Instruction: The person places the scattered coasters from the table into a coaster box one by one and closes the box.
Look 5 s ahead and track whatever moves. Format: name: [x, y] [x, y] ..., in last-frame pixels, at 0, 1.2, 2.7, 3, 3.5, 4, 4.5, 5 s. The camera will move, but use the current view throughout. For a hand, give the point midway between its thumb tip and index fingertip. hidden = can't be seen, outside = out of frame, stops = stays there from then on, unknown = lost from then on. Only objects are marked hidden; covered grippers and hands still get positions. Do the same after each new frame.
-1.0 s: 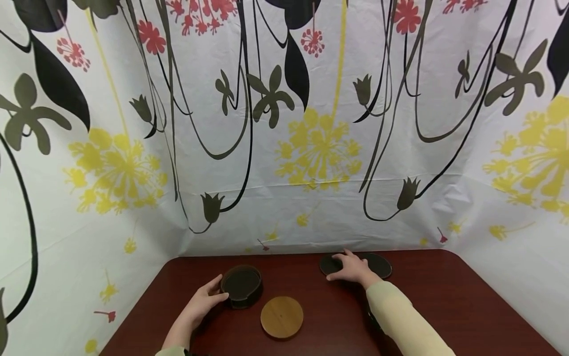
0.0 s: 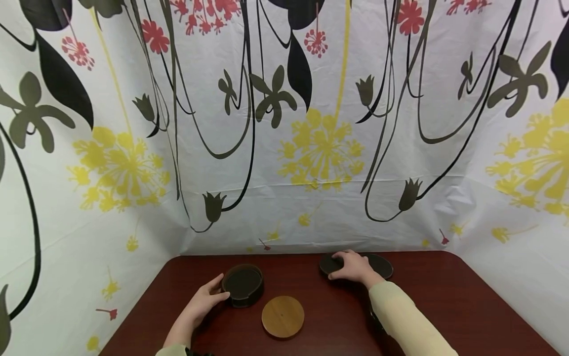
dark round coaster: [336, 264] [315, 251] [246, 276] [242, 279] stops
right hand: [335, 267] [316, 254] [249, 278] [245, 284] [241, 285] [241, 286] [242, 288] [268, 269]

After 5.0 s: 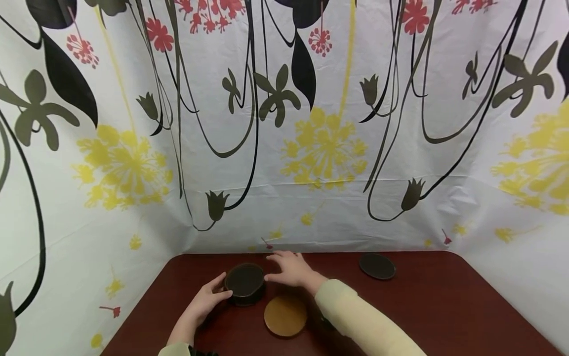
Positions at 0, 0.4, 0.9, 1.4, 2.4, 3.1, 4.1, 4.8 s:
dark round coaster: [377, 266] [377, 266] [377, 266] [377, 266] [371, 264] [336, 254] [285, 251] [258, 259]
right hand: [270, 268] [317, 257] [360, 259] [375, 265] [373, 266] [339, 258] [290, 256] [263, 263]

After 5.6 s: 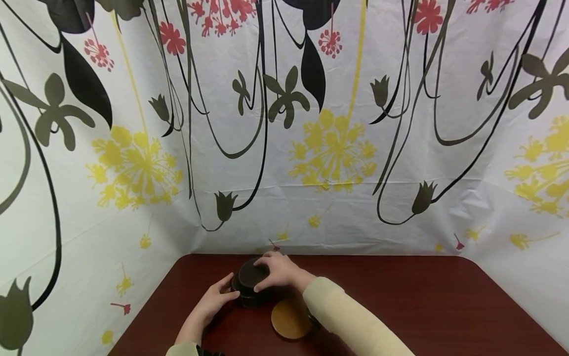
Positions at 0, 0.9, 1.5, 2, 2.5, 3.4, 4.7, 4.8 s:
round wooden coaster: [293, 318] [293, 318] [293, 318] [293, 318] [293, 318] [292, 319] [288, 285] [287, 283]
right hand: [258, 277] [254, 286] [255, 285] [261, 285] [287, 300] [294, 323] [293, 291] [291, 288]

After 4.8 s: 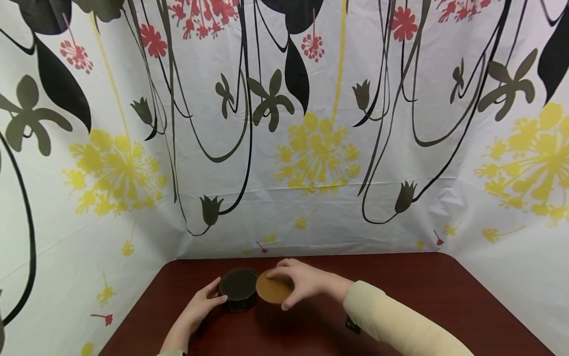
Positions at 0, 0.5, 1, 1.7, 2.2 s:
round wooden coaster: [276, 287] [259, 279] [247, 274] [239, 277] [237, 280]
right hand: [280, 291] [264, 284] [250, 279] [241, 281] [239, 284]

